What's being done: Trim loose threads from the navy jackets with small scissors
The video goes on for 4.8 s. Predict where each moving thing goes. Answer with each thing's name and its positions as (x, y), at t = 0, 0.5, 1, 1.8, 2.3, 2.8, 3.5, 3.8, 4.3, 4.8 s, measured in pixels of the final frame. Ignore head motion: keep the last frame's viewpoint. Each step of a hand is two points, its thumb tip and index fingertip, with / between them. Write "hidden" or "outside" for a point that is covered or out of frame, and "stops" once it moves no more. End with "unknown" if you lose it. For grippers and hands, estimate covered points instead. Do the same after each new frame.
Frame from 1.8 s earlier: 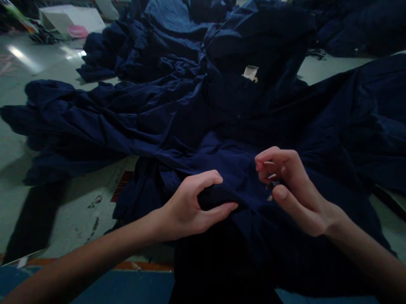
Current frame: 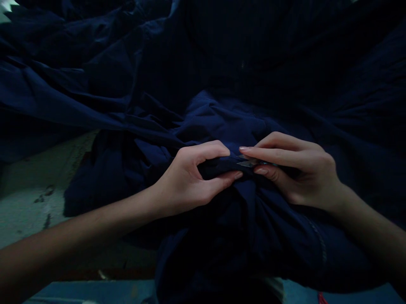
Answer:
navy hooded jacket: (235, 127) (239, 127) (236, 130) (254, 140) (295, 161) hidden (279, 130) (262, 116) (261, 112) (260, 111)
small thread scissors: (255, 163) (273, 150) (287, 171) hidden (397, 279) hidden outside (368, 110) (344, 113) (340, 113)
left hand: (241, 175)/(241, 172) (244, 173)/(237, 172) (241, 186)/(233, 165) (232, 160)/(223, 168) (170, 159)/(138, 175) unknown
right hand: (255, 169)/(234, 155) (265, 166)/(255, 140) (255, 173)/(265, 180) (335, 263)/(319, 228) (363, 253)/(349, 243) unknown

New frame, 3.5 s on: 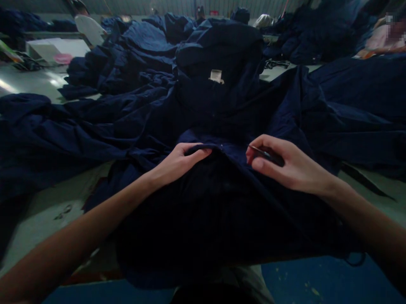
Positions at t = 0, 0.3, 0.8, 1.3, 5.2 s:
navy hooded jacket: (219, 152) (217, 145) (219, 143) (217, 142) (217, 162)
small thread scissors: (266, 155) (262, 140) (259, 141) (258, 141) hidden
left hand: (217, 151)/(213, 158) (214, 152)/(204, 164) (208, 156)/(199, 167) (210, 165)/(194, 168) (149, 221)/(129, 234)
right hand: (245, 165)/(247, 160) (240, 155)/(257, 150) (244, 152)/(257, 151) (243, 152)/(255, 151) unknown

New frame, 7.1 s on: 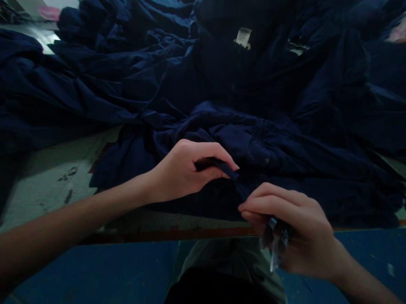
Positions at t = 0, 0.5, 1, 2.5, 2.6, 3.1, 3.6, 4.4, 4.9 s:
navy hooded jacket: (238, 122) (231, 119) (231, 121) (237, 125) (237, 126) (238, 123) (247, 123) (250, 134) (248, 136)
small thread scissors: (275, 241) (318, 173) (250, 174) (247, 173) (247, 173) (278, 162) (342, 204) hidden hidden
left hand: (228, 171)/(237, 170) (228, 173)/(233, 170) (228, 174)/(233, 172) (233, 175)/(235, 172) (233, 176)/(234, 172) (232, 176)/(238, 174) (126, 251)/(165, 234) (102, 164)/(132, 149) (100, 96)/(103, 105)
right hand: (258, 219)/(246, 225) (313, 201)/(291, 153) (251, 179)/(245, 167) (248, 181)/(241, 168) (248, 180)/(241, 169) (271, 168)/(269, 146) (333, 186)/(318, 171) (397, 170)/(368, 161) unknown

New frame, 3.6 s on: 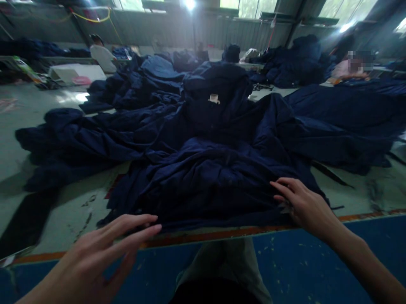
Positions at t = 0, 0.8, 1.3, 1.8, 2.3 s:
navy hooded jacket: (213, 156) (218, 163) (218, 163) (217, 157) (213, 156)
small thread scissors: (287, 207) hidden hidden hidden (246, 120)
left hand: (136, 245)/(160, 229) (128, 188)/(143, 179) (128, 152)/(126, 154) (165, 126)/(160, 122) (167, 119)/(162, 115)
right hand: (280, 193)/(271, 183) (307, 178)/(294, 174) unknown

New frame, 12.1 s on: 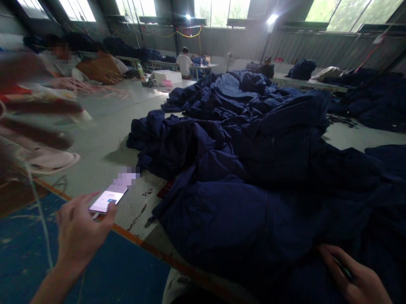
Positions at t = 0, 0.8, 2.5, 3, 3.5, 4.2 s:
navy hooded jacket: (266, 193) (266, 193) (263, 201) (258, 187) (263, 183) (263, 177)
small thread scissors: (343, 269) (343, 269) hidden hidden (297, 142) (313, 59)
left hand: (113, 201)/(98, 193) (109, 195)/(98, 195) (174, 196)/(178, 197) (269, 125)/(267, 119) (271, 130)/(263, 136) (266, 143)/(264, 135)

